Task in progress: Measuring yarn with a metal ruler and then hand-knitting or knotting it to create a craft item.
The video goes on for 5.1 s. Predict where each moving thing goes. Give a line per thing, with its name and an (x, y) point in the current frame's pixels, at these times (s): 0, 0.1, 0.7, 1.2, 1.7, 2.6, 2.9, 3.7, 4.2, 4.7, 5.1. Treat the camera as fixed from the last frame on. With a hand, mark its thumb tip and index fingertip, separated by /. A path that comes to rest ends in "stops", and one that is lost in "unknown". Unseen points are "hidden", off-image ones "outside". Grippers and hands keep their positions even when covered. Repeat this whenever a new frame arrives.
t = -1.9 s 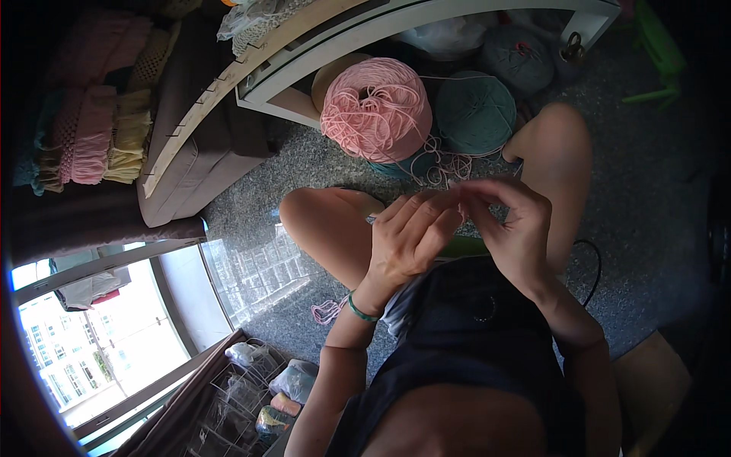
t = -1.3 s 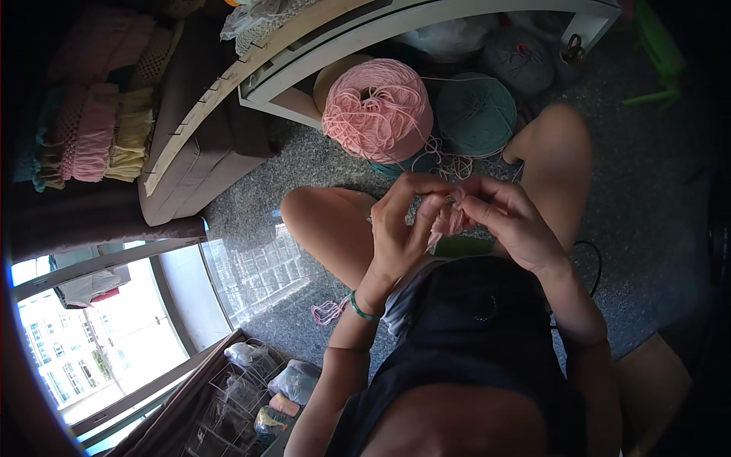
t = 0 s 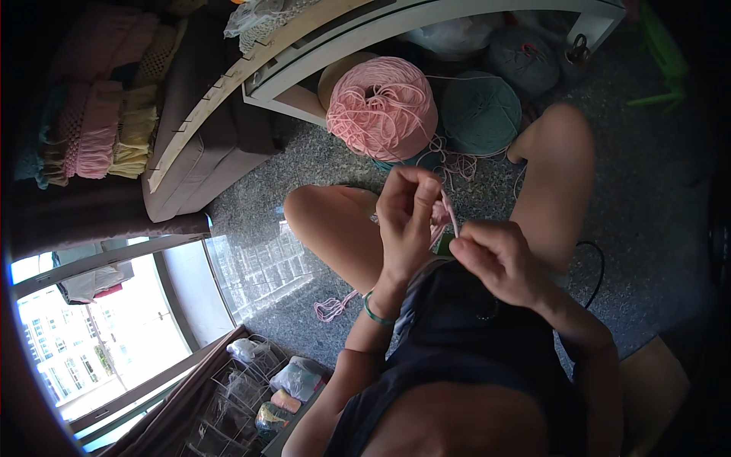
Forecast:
bunch of knotted pink yarn strands: (443, 209) (442, 203) (440, 214) (460, 202) (475, 190) (453, 227) (443, 217) (448, 227) (440, 223) (442, 234) (456, 233)
left hand: (431, 178)/(433, 181) (430, 173)/(435, 177) (429, 179)/(436, 182) (332, 135)/(339, 114) (475, 220)/(468, 201) (373, 208)/(368, 199) (233, 217)/(229, 201) (437, 243)/(436, 224) (434, 230)/(450, 232) (424, 234)/(447, 241) (442, 252)/(439, 240)
right hand: (462, 244)/(476, 254) (468, 221)/(468, 225) (454, 224)/(446, 206) (483, 210)/(461, 225) (498, 180)/(464, 178) (465, 226)/(462, 241) (460, 220)/(460, 231) (472, 219)/(460, 232) (454, 248)/(447, 244) (457, 237)/(449, 221) (464, 230)/(461, 232)

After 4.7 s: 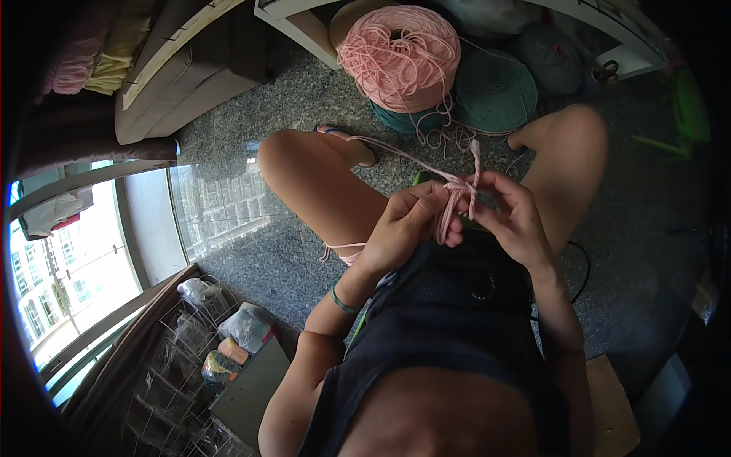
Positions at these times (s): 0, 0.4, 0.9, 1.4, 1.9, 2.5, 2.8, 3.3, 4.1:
bunch of knotted pink yarn strands: (457, 194) (474, 197) (469, 194) (465, 199) (452, 179) (451, 190) (458, 186) (446, 180) (434, 176)
left hand: (439, 190)/(460, 203) (455, 214)/(453, 201) (459, 207)/(456, 194) (456, 210)/(456, 201) (453, 204)/(450, 196) (437, 180)/(443, 189) (436, 181)/(441, 191) (403, 156)/(438, 162) (427, 161)/(418, 165)
right hand: (473, 202)/(467, 183) (483, 196)/(478, 197) (478, 191)/(480, 196) (478, 188)/(485, 184) (464, 196)/(464, 196) (463, 196)/(463, 197) (467, 194)/(467, 198) (515, 172)/(504, 175) (462, 173)/(445, 186)

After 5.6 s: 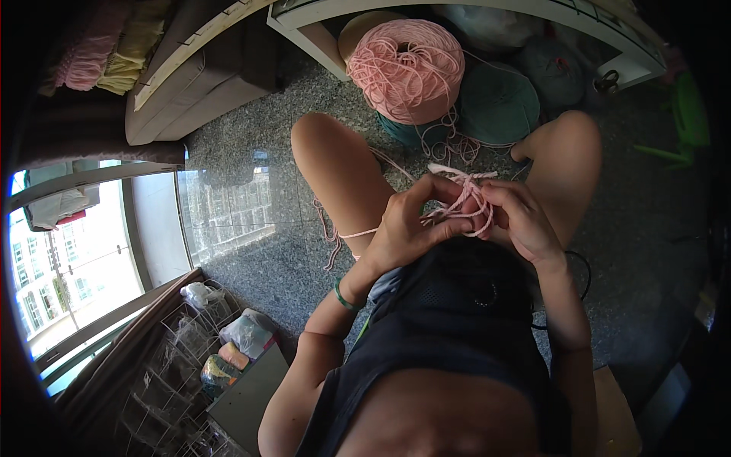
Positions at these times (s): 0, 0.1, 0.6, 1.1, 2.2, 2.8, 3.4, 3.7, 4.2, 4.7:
bunch of knotted pink yarn strands: (468, 192) (469, 195) (462, 195) (458, 197) (450, 189) (455, 193) (455, 194) (452, 186) (442, 180) (465, 232)
left hand: (464, 218)/(459, 193) (463, 217)/(459, 194) (455, 197)/(451, 180) (440, 183)/(444, 181) (440, 175)/(445, 184) (445, 180)/(452, 179) (442, 183)/(449, 174) (432, 177)/(437, 166) (444, 209)/(451, 197) (456, 260)/(466, 252)
right hand: (487, 184)/(469, 205) (483, 188)/(467, 208) (484, 192)/(471, 196) (481, 188)/(472, 193) (471, 188)/(466, 201) (473, 192)/(472, 207) (467, 185)/(461, 194) (449, 203)/(450, 195) (455, 209)/(448, 200) (474, 250)/(478, 232)

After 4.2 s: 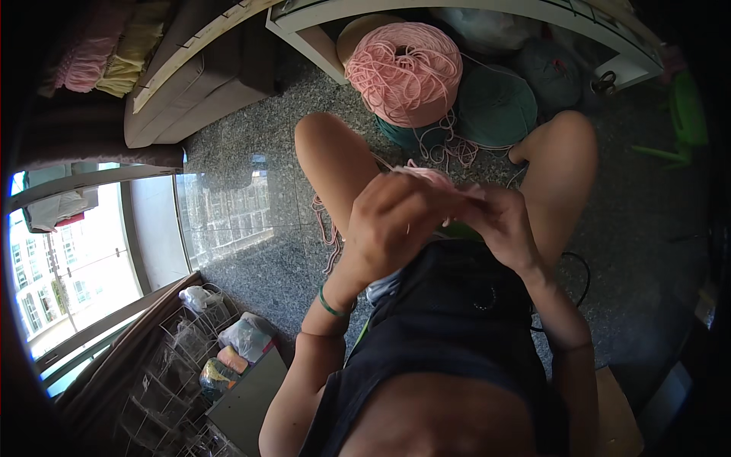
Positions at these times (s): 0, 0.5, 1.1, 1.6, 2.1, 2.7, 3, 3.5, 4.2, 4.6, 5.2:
bunch of knotted pink yarn strands: (440, 183) (463, 234) (462, 222) (455, 214) (456, 209) (461, 201) (459, 205) (466, 207) (464, 204) (460, 196) (460, 198)
left hand: (442, 211)/(449, 199) (455, 262)/(465, 254) (454, 229)/(455, 209) (450, 188)/(459, 189) (449, 185)/(455, 183) (452, 200)/(457, 187) (438, 195)/(438, 181) (397, 196)/(420, 195) (462, 201)/(472, 194) (452, 186)/(461, 195) (447, 185)/(459, 185)
right hand: (453, 211)/(446, 202) (472, 252)/(476, 234) (473, 230)/(465, 227) (477, 215)/(464, 222) (471, 216)/(459, 215) (475, 209)/(460, 213) (480, 206)/(468, 214) (490, 205)/(489, 224) (480, 202)/(466, 216) (471, 198)/(468, 204) (453, 212)/(453, 211)

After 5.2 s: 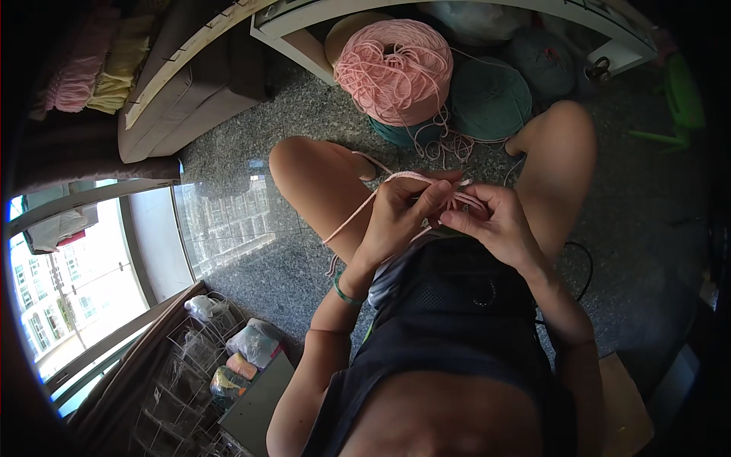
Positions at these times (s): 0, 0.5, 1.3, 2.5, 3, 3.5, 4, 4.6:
bunch of knotted pink yarn strands: (457, 199) (456, 205) (461, 181) (91, 180) (71, 185) (408, 108) (441, 83) (467, 161)
left hand: (443, 187)/(456, 185) (443, 205)/(458, 192) (450, 176)/(464, 165) (47, 149)/(51, 145) (47, 183)/(52, 177) (346, 73)/(363, 83) (420, 18)/(447, 52) (480, 172)/(473, 170)
right hand: (450, 213)/(450, 212) (457, 217)/(453, 216) (488, 176)/(482, 179) unknown

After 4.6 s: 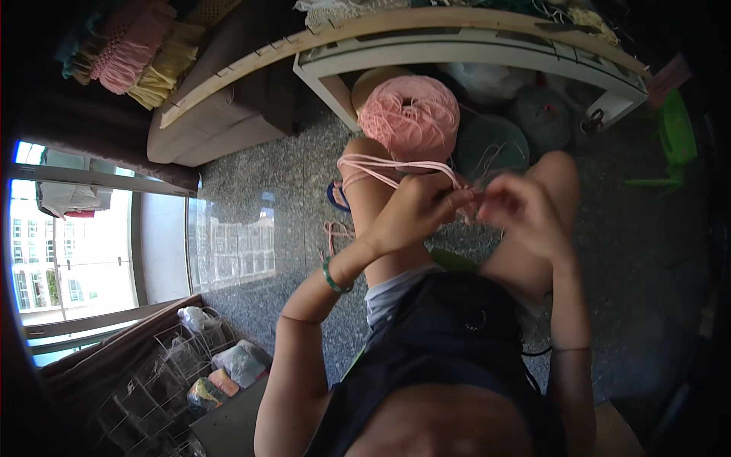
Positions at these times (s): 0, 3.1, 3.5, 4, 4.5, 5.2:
bunch of knotted pink yarn strands: (460, 192) (359, 156) (464, 165) (453, 176) (432, 193) (440, 190)
left hand: (470, 201)/(466, 201) (338, 104)/(347, 112) (463, 156)/(469, 159) (453, 173)/(453, 170) (412, 143)/(444, 161) (427, 142)/(465, 162)
right hand: (478, 213)/(491, 210) (649, 158)/(650, 148) (465, 173)/(466, 140) (472, 187)/(476, 182) (462, 270)/(461, 253) (429, 232)/(431, 240)

